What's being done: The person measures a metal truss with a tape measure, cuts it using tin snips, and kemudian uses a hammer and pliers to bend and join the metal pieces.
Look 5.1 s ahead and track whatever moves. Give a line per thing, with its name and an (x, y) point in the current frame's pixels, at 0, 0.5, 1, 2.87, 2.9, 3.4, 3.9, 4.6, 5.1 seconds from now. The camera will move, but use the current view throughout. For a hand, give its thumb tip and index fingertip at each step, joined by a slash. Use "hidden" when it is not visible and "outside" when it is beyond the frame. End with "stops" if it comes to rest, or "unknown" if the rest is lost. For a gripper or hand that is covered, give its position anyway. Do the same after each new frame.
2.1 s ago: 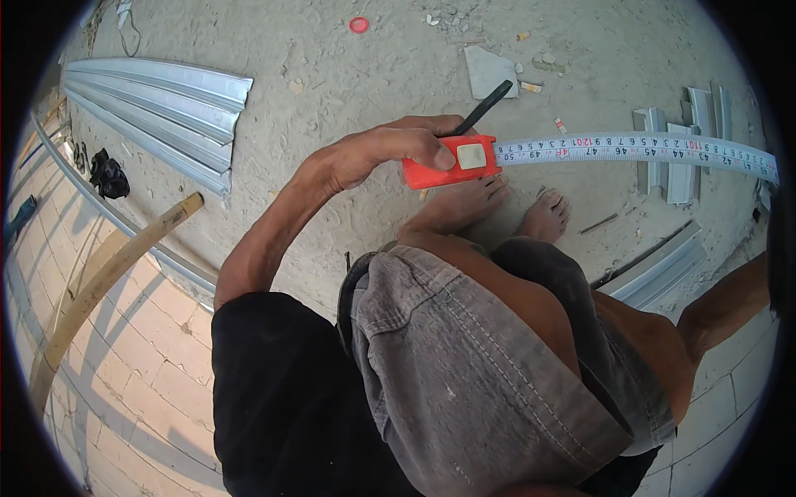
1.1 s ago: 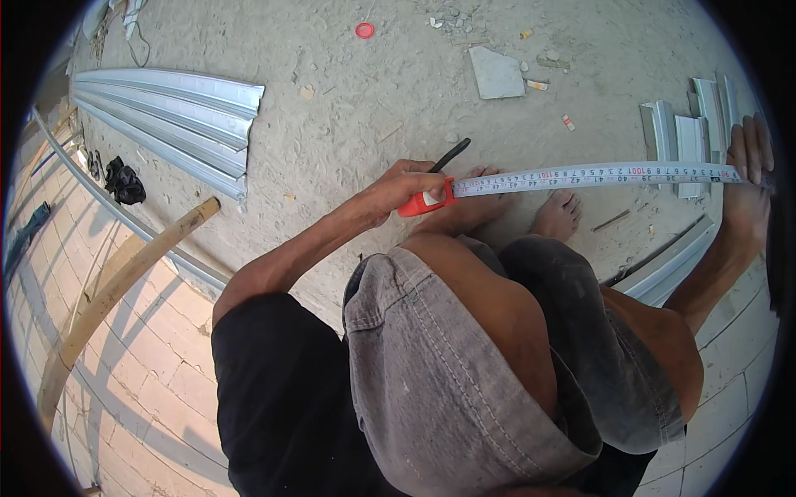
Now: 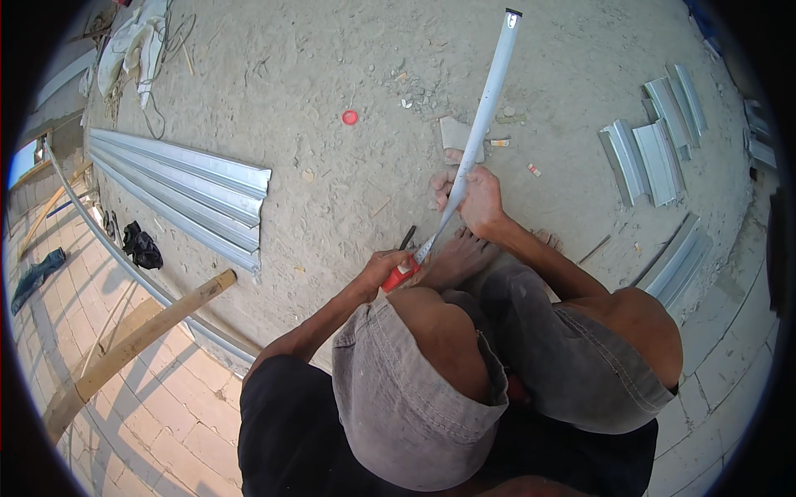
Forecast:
red tape measure: (403, 271) (395, 235) (440, 220) (665, 307) (667, 305) hidden hidden (669, 307) (669, 307)
black marker pen: (408, 237) (391, 200) (434, 184) (661, 289) (661, 289) hidden hidden hidden hidden
long steel truss channel: (178, 157) (178, 157) (178, 157) (178, 157) (178, 157) (178, 157) (175, 170) (190, 164) (225, 104)
medium-length steel channel: (665, 258) (665, 258) (665, 258) (665, 258) (665, 258) (690, 307) (696, 136) (514, 118) (485, 96)
left hand: (410, 257)/(412, 265) (398, 227)/(401, 225) (443, 213)/(445, 207) (464, 214)/(460, 207) (466, 217)/(461, 210) (449, 261)/(452, 246) (248, 179)/(245, 198) (236, 183)/(233, 192) (318, 114)/(314, 132)
right hand: (466, 172)/(445, 154) (529, 174)/(503, 138) (537, 169)/(528, 122) (673, 292)/(681, 292) (672, 295)/(682, 295) (676, 304)/(680, 304) (710, 206)/(722, 182) (628, 195)/(623, 160) (584, 150)/(581, 127)

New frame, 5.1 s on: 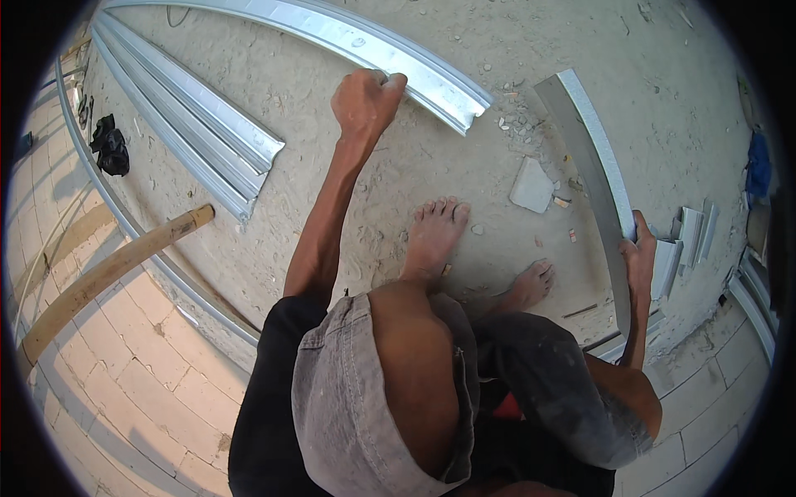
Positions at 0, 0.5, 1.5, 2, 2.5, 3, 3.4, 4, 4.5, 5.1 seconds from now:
long steel truss channel: (311, 25) (478, 44) (454, 90) (632, 173) (639, 198) (654, 215) (539, 217) (498, 230) (550, 220) (617, 219)
medium-length steel channel: (606, 193) (623, 217) (608, 227) (616, 215) (616, 222) stops
left hand: (397, 82)/(378, 98) (461, 137)/(474, 90) (418, 139)/(450, 100) (509, 185)/(545, 148) (536, 203)/(559, 155) (529, 180)/(537, 152) (557, 260)/(539, 219) (571, 297)/(554, 231) (550, 237)/(554, 195) (523, 181)/(519, 153)
right hand: (624, 245)/(627, 222) (625, 249)/(635, 224) (612, 245)/(622, 227) (622, 240)/(633, 228) (617, 241)/(630, 230) (625, 252)/(644, 244) (676, 351)/(678, 310) (677, 373)/(690, 327) (673, 343)/(682, 295) (622, 259)/(621, 241)

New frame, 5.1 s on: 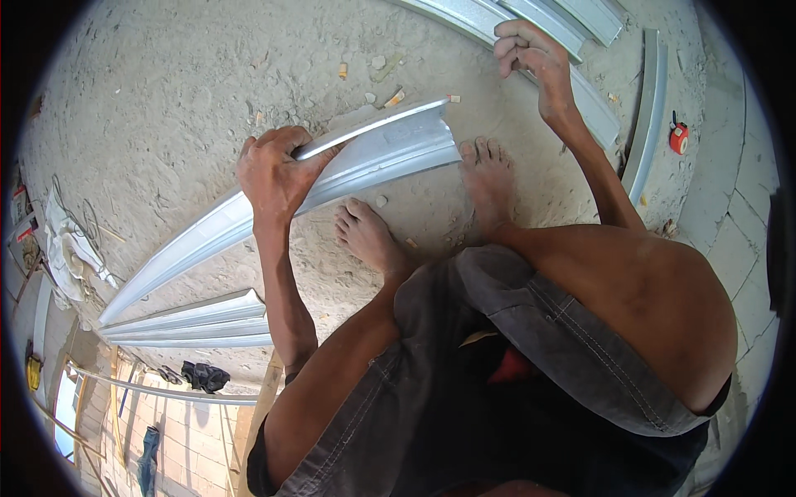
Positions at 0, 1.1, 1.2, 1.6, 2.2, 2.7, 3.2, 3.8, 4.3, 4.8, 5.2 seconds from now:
long steel truss channel: (243, 214) (239, 197) (230, 201) (226, 192) (205, 169) hidden hidden (309, 60) (190, 183) (208, 167) (121, 83)
medium-length steel channel: (504, 31) (504, 31) (504, 31) (502, 44) (505, 43) outside outside stops
medium-length steel channel: (648, 118) (648, 118) (648, 118) (648, 118) (648, 118) (648, 118) (643, 121) (665, 117) (664, 102) stops
yellow-handled tin snips: hidden (664, 206) (664, 206) (664, 206) (664, 206) (664, 206) (664, 206) (664, 206) (628, 187) (627, 186) (629, 193)
left hand: (340, 147)/(310, 139) (364, 156)/(325, 109) (361, 154)/(324, 109) (353, 141)/(320, 101) (340, 106)/(308, 56) unknown
right hand: (526, 54)/(506, 37) (461, 161)/(452, 138) (485, 138)/(481, 113) (553, 105)/(573, 70) (566, 102)/(566, 68) outside (615, 180)/(644, 179) (670, 164)/(686, 154) (618, 193)/(635, 176) (626, 210)/(635, 201) (715, 143)/(715, 127)

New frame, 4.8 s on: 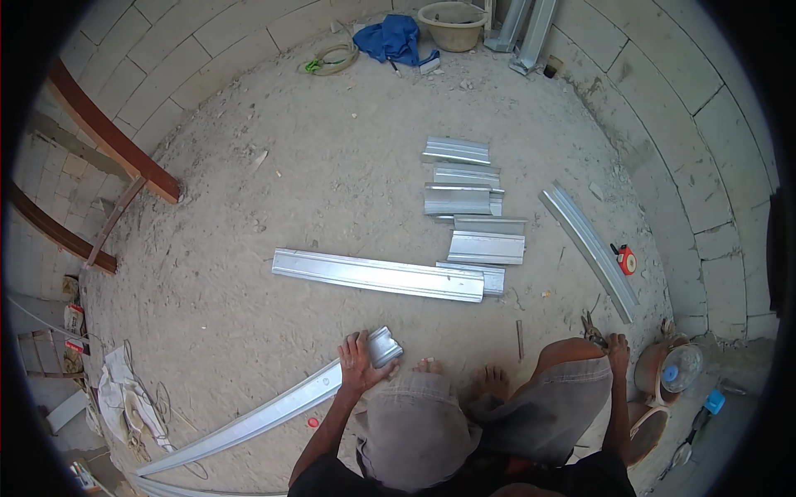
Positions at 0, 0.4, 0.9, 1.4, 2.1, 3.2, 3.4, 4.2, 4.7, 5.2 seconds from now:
long steel truss channel: (280, 410) (226, 352) (226, 352) (226, 352) (226, 352) (226, 352) (226, 352) (226, 352) (226, 352) (283, 401)
blue-handled pincer pliers: hidden hidden hidden (438, 2) (438, 2) (438, 2) (438, 2) (470, 146) (425, 221) (449, 253)
left hand: (395, 360)/(365, 330) (384, 215)/(366, 193) (371, 160)/(360, 147) (378, 171)/(359, 163) (376, 175)/(356, 165) (380, 175)/(359, 163) (374, 178)/(353, 166) (400, 149)/(397, 147) (432, 177)/(431, 183) (380, 368)/(355, 323)
right hand: (608, 351)/(612, 338) (626, 251)/(621, 237) (561, 109)/(541, 97) (464, 31)/(460, 17) (474, 41)/(471, 44) (450, 19)/(456, 14) outside (459, 129)/(459, 140) (443, 220)/(421, 214) (507, 277)/(463, 280)

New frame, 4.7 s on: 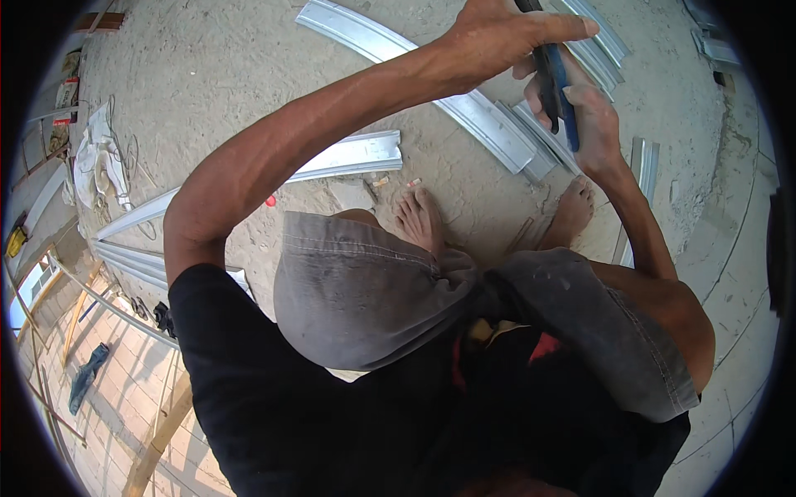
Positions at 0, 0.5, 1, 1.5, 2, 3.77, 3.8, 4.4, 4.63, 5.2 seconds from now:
long steel truss channel: (292, 168) (245, 184) (274, 164) (335, 138) (337, 142) (341, 141) (342, 142) (339, 139) (332, 142) (313, 144)
blue-handled pincer pliers: (551, 75) (548, 129) (559, 102) (573, 120) (524, 136) (530, 140) (539, 133) (552, 137) (539, 136) (569, 115)
left hand: (591, 41)/(572, 42) (371, 176)/(371, 116) (374, 172)/(371, 127) (419, 152)/(416, 105) (419, 151)/(417, 110) (421, 150)/(418, 112) (422, 149)/(419, 111) (421, 153)/(419, 111) (423, 155)/(421, 113) (427, 146)/(407, 125)
right hand: (562, 87)/(535, 58) (580, 206)/(529, 160) (569, 149)/(542, 117) (578, 169)/(562, 135) (553, 171)/(552, 131) (558, 175)/(554, 154) (562, 175)/(557, 155) (565, 182)/(561, 157) (559, 182)/(553, 158) (575, 166)/(561, 149)

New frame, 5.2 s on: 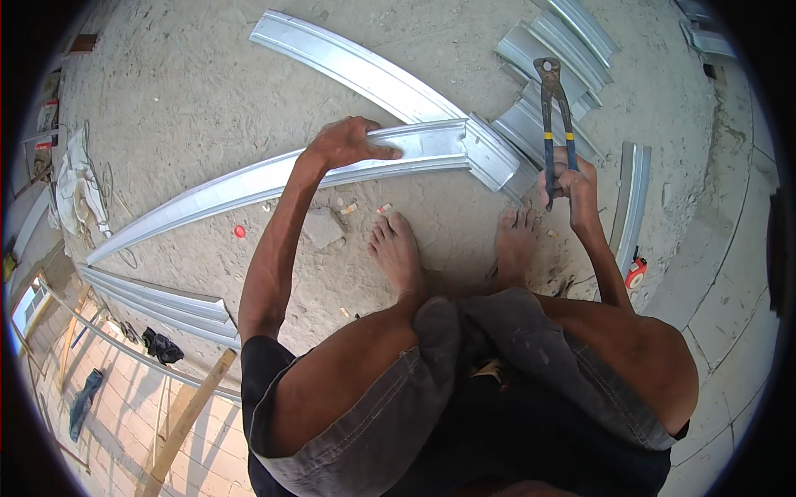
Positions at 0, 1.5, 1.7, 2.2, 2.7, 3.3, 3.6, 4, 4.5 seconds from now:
long steel truss channel: (255, 181) (291, 220) (304, 214) (306, 201) (290, 166) (285, 165) (286, 166) (285, 163) (281, 162)
blue-handled pincer pliers: (556, 121) (585, 213) (589, 217) (588, 196) (542, 166) (537, 137) (565, 126) (523, 135) (553, 121)
left hand: (394, 162)/(374, 138) (334, 207)/(300, 184) (337, 201)/(310, 177) (398, 167)/(355, 164) (409, 140)/(367, 143) (389, 166)/(383, 117) (386, 173)/(383, 116) (386, 169)/(385, 106) (380, 167)/(380, 110)
right hand: (563, 178)/(547, 157) (604, 260)/(585, 222) (611, 257)/(593, 209) (616, 240)/(597, 206) (574, 218)/(541, 189) (566, 178)/(561, 127) (563, 173)/(571, 122) (560, 180)/(563, 131) (563, 177)/(566, 124)

